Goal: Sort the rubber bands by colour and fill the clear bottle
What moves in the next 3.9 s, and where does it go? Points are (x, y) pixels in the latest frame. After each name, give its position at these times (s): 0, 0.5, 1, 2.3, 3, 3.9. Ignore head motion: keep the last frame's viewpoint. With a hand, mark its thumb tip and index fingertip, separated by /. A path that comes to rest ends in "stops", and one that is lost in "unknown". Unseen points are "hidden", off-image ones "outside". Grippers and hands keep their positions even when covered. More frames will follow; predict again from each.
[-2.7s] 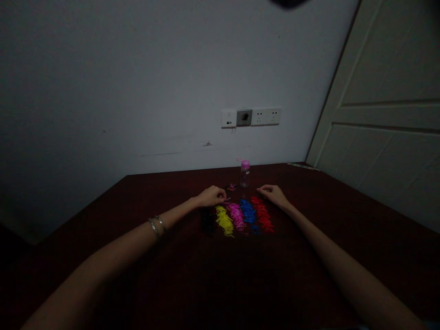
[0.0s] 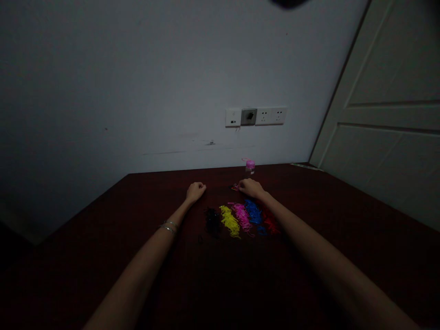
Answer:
pink rubber band: (237, 187) (239, 187) (242, 196) hidden hidden hidden
left hand: (205, 186)/(205, 191) (205, 186)/(205, 190) (205, 186)/(205, 191) (224, 189)/(224, 187) (228, 186)/(229, 187) (221, 187)/(222, 185)
right hand: (239, 189)/(239, 188) (241, 188)/(243, 189) (245, 198)/(243, 200) (266, 187)/(267, 194) stops

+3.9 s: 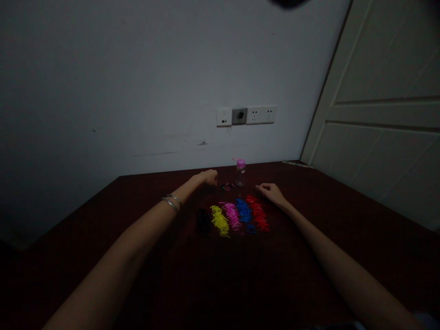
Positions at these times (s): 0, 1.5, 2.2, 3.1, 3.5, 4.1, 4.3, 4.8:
black rubber band: hidden hidden (224, 189) (214, 193) (203, 203) hidden hidden hidden
left hand: (214, 187)/(215, 186) (198, 178)/(199, 182) (198, 180)/(200, 185) (198, 181)/(200, 185) (198, 181)/(200, 186) (200, 182)/(201, 185) (202, 185)/(203, 186) (223, 189)/(225, 187)
right hand: (256, 186)/(258, 194) (256, 187)/(258, 194) (231, 192)/(228, 190) (216, 193)/(214, 194) (207, 202)/(204, 202) (258, 188)/(258, 192) (261, 190)/(262, 195) (261, 189)/(262, 195)

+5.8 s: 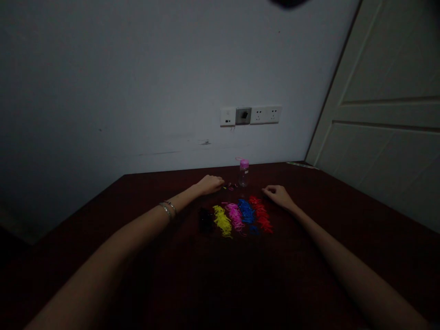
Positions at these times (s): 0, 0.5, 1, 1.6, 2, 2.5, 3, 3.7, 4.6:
pink rubber band: (225, 188) (224, 203) hidden hidden hidden hidden hidden hidden hidden
pink rubber band: hidden hidden hidden hidden (232, 186) (232, 186) (231, 187) (235, 201) hidden
left hand: (221, 188)/(221, 187) (216, 207)/(217, 207) (206, 192)/(207, 191) (201, 186)/(202, 184) stops
right hand: (264, 190)/(265, 195) (264, 191)/(265, 196) (264, 191)/(265, 196) (265, 192)/(264, 195) (251, 192)/(249, 194) (234, 190)/(236, 188) (234, 189)/(234, 190) (237, 201)/(235, 203) (261, 193)/(261, 194)

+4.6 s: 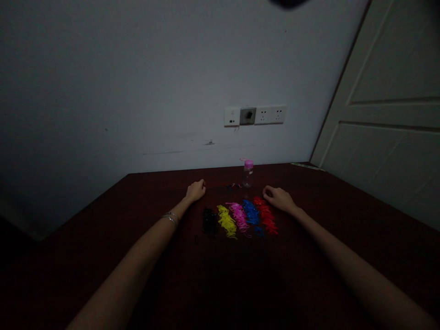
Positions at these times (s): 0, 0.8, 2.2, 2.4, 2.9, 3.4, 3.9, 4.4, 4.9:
blue rubber band: hidden (232, 186) (247, 201) hidden hidden hidden hidden hidden hidden
pink rubber band: hidden hidden hidden hidden hidden (240, 185) (240, 185) (241, 187) (234, 201)
left hand: (204, 187)/(205, 186) (231, 189)/(228, 188) (244, 202)/(247, 203) (240, 198)/(244, 197) (202, 181)/(203, 179) stops
right hand: (265, 194)/(265, 195) (264, 195)/(265, 195) (264, 194)/(265, 195) (264, 194)/(265, 195) (264, 194)/(265, 195) (253, 192)/(251, 191) (243, 188)/(243, 187) (243, 187)/(244, 187) (239, 201)/(238, 203)

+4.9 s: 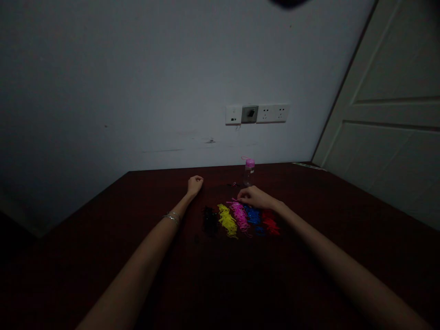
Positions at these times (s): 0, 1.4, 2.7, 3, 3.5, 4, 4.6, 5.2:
red rubber band: hidden (233, 185) (231, 185) (234, 187) (255, 194) hidden hidden hidden
left hand: (201, 181)/(204, 180) (231, 188)/(232, 186) (228, 185)/(228, 185) (234, 185)/(235, 185) (252, 194)/(255, 191) (209, 181)/(210, 178) (205, 182)/(206, 179) (205, 183)/(207, 181)
right hand: (240, 200)/(238, 202) (263, 188)/(260, 191) (263, 189)/(260, 192) (263, 188)/(260, 190) (267, 184)/(263, 186) (264, 187)/(261, 189) (249, 191)/(244, 189) (233, 188)/(226, 184)

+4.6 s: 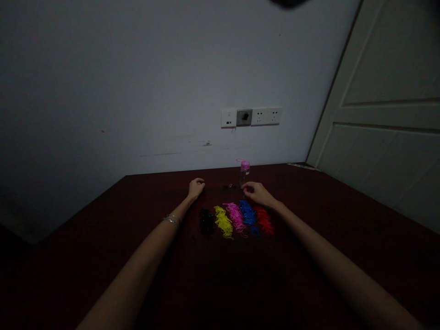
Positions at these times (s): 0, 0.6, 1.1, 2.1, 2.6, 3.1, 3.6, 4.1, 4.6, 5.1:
black rubber band: hidden hidden hidden hidden hidden (226, 187) (226, 188) (223, 189) (206, 207) hidden
left hand: (203, 185)/(204, 182) (203, 186)/(204, 183) (203, 186)/(205, 184) (203, 186)/(205, 183) (203, 186)/(205, 184) (212, 184)/(213, 184) (224, 188)/(226, 187) (221, 189)/(222, 190) (204, 206)/(206, 205) (205, 193)/(205, 195)
right hand: (246, 192)/(241, 190) (230, 190)/(223, 186) (229, 189)/(223, 185) (236, 193)/(232, 193) (267, 189)/(265, 189) stops

